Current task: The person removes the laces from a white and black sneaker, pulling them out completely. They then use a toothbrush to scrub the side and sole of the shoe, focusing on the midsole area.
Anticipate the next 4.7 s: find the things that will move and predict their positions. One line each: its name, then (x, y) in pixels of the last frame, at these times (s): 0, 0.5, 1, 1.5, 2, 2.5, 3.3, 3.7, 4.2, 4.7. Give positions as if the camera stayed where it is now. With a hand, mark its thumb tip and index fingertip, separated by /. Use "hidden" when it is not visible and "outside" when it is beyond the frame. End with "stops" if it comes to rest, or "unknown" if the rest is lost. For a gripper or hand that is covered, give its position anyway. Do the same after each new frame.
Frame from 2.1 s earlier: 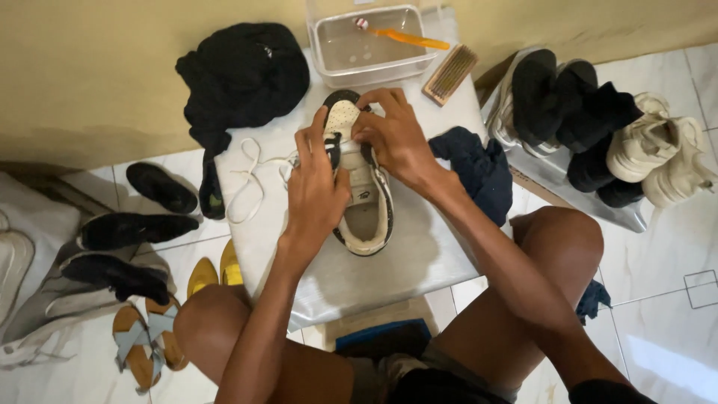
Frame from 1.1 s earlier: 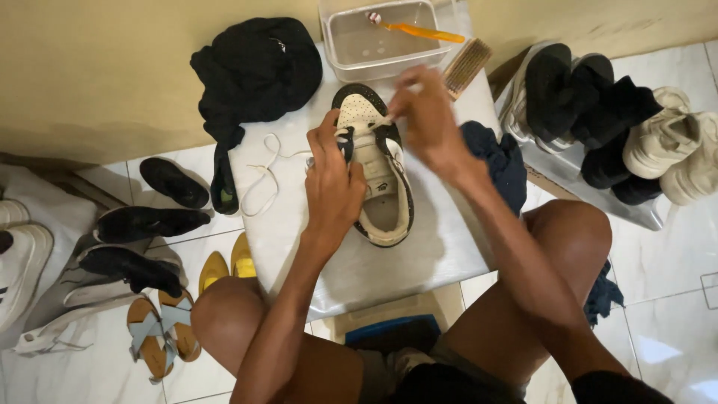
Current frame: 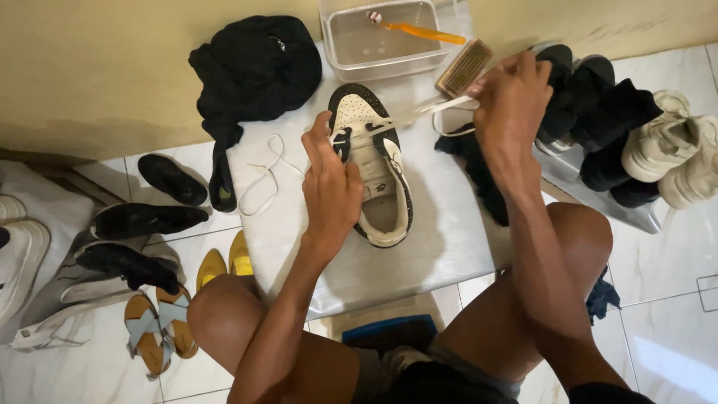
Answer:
white shoelace: (387, 123) (361, 140) (387, 113) (357, 133) (357, 133) (372, 128) (367, 126) (376, 124) (369, 129) (387, 120)
left hand: (345, 170)/(327, 115) (345, 173)/(329, 111) (338, 169)/(331, 115) (341, 176)/(345, 114) (336, 158)/(327, 106) (345, 160)/(353, 129) (353, 171)/(363, 142) (367, 171)/(362, 141) stops
right hand: (482, 91)/(476, 88) (366, 136)/(371, 139) (465, 106)/(456, 106) (374, 174)/(364, 120) (390, 156)/(359, 119) (379, 129)/(375, 123) (374, 125)/(374, 107) (404, 114)/(391, 115) (379, 129)/(382, 121) (418, 99)/(413, 109)

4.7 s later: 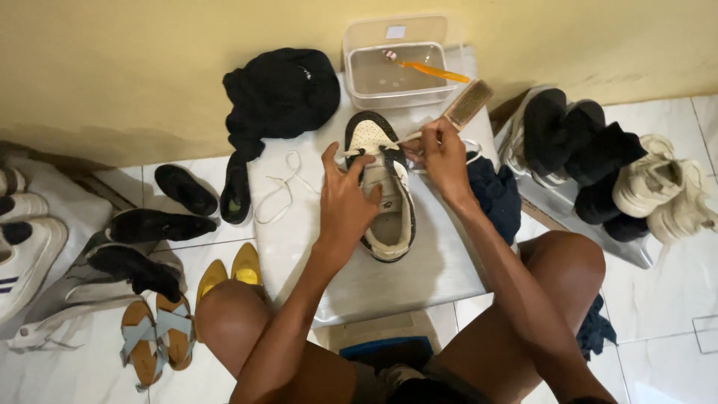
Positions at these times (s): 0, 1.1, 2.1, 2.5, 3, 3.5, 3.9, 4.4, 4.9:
white shoelace: (396, 143) (386, 150) (397, 141) (432, 149) (431, 148) (464, 136) (428, 133) (434, 149) (468, 143)
left hand: (377, 188)/(374, 160) (379, 192)/(373, 160) (379, 190)/(373, 159) (380, 192)/(373, 161) (379, 192)/(372, 162) (377, 191)/(370, 162) (378, 189)/(373, 161) (376, 192)/(373, 162) (360, 186)/(375, 158)
right hand: (426, 126)/(421, 134) (385, 150)/(385, 142) (403, 155)/(402, 139) (445, 130)/(447, 128) (444, 118)/(445, 122) (386, 150)/(384, 140) (423, 139)/(417, 145) (454, 134)/(456, 130) (398, 145)/(399, 152)

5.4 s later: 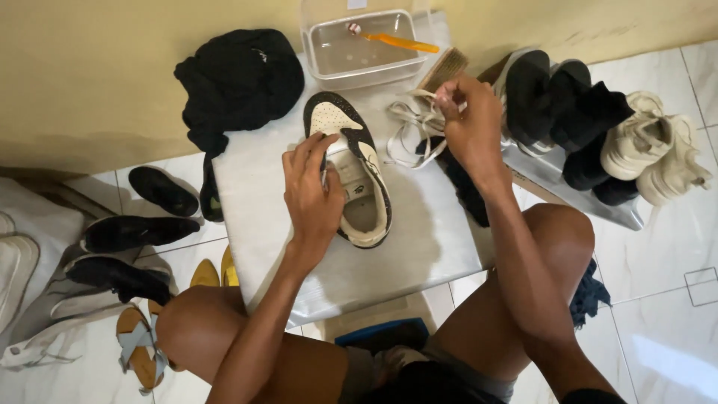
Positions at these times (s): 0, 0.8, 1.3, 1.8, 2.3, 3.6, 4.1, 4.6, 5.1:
white shoelace: (416, 126) (425, 118) (417, 128) (416, 128) (416, 128) (416, 128) (418, 134) (327, 130) (343, 132)
left hand: (329, 175)/(336, 137) (332, 162)/(340, 147) (377, 175)/(368, 151) (352, 167)/(347, 147) (342, 162)/(343, 141) (347, 167)/(354, 165) (300, 158)/(308, 160) (116, 176)/(104, 169) (50, 207)/(41, 206)
right hand: (445, 105)/(440, 101) (387, 157)/(392, 154) (377, 167)/(379, 162) (366, 176)/(359, 161) (371, 181)/(349, 173) (370, 183)/(353, 175) (360, 180)/(365, 192) (509, 93)/(523, 123) (618, 46)/(607, 55)

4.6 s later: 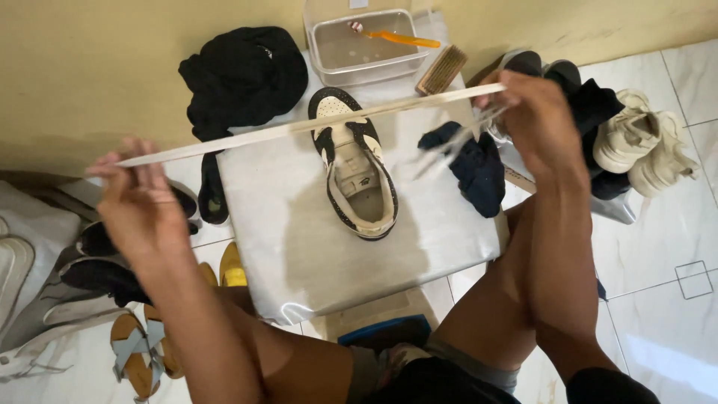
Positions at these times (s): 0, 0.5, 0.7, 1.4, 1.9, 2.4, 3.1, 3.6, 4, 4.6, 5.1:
white shoelace: (331, 119) (346, 121) (354, 119) (382, 178) (350, 169) (344, 172) (320, 160) (280, 164) (327, 126) (343, 160) (337, 195)
left hand: (117, 168)/(105, 161) (49, 200)/(39, 199) (44, 207)/(41, 206) (105, 206)/(100, 209) (342, 173)/(336, 162) (341, 172)/(333, 158) (237, 154)/(226, 169) (102, 185)/(91, 178) (158, 176)/(139, 172) (185, 172)/(180, 162) (241, 172)/(237, 173)
right hand: (508, 80)/(522, 109) (612, 35)/(601, 44) (621, 34)/(617, 60) (524, 87)/(528, 51) (374, 177)/(368, 159) (367, 182)/(361, 166) (382, 166)/(372, 149) (427, 149)/(419, 154) (490, 101)/(489, 82) (464, 119)/(480, 73) (420, 141)/(443, 117)

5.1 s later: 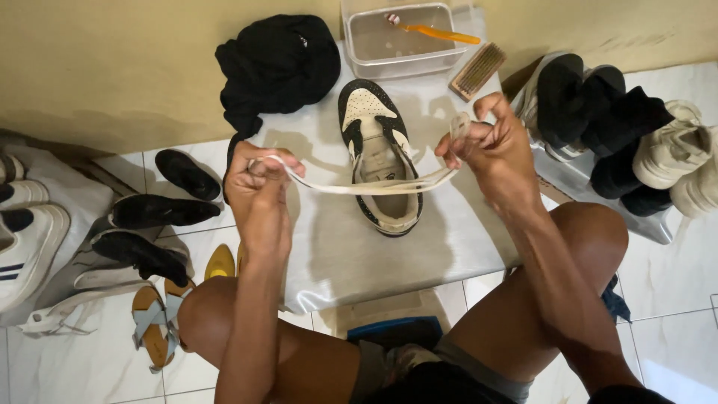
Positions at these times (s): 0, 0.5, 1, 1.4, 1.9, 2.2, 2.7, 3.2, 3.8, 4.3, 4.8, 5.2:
white shoelace: (365, 187) (361, 188) (342, 186) (336, 184) (316, 179) (282, 146) (285, 123) stops
left hand: (274, 156)/(270, 157) (354, 165)/(343, 122) (341, 169)/(349, 162) (324, 159)/(337, 152) (302, 153)/(306, 145) (221, 136)/(221, 124) (245, 138)/(245, 140) (255, 154)/(243, 148) (363, 175)/(349, 124) (384, 181)/(367, 151) (370, 194)/(345, 188) (348, 182)/(361, 189)
right hand: (452, 139)/(479, 116) (375, 161)/(386, 110) (352, 172)/(350, 120) (344, 164)/(342, 118) (327, 174)/(323, 137) (336, 145)/(332, 133) (335, 105)/(333, 101) (327, 114)/(322, 97) (412, 107)/(409, 101) (394, 128)/(405, 118) (388, 128)/(407, 111) (384, 129)/(403, 109)

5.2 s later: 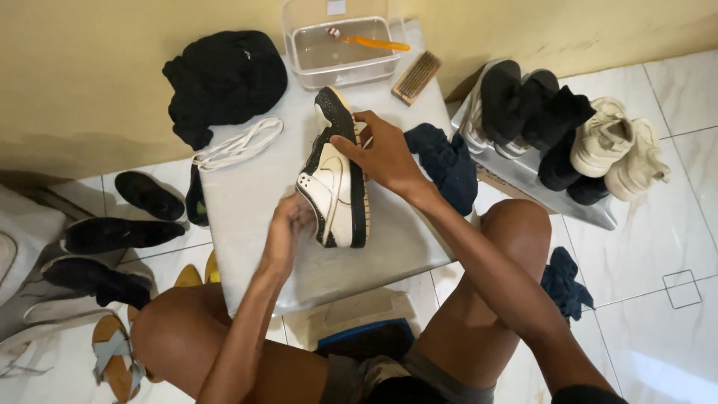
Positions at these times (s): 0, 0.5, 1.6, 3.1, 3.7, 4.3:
white and black sneaker: (338, 169) (319, 172) (310, 169) (296, 156) (301, 151) (303, 150)
orange toothbrush: (370, 42) (370, 42) (350, 35) (371, 69) (352, 144) (366, 172)
left hand: (301, 194)/(316, 200) (323, 175)/(335, 167) (317, 170)/(330, 166) (293, 171)/(305, 172) (300, 171)/(312, 172) (303, 172)/(317, 173)
right hand: (333, 141)/(352, 122) (355, 70)/(359, 73) (379, 35)/(373, 24) (397, 84)/(394, 70) (393, 158)/(387, 152) (416, 179)/(403, 171)

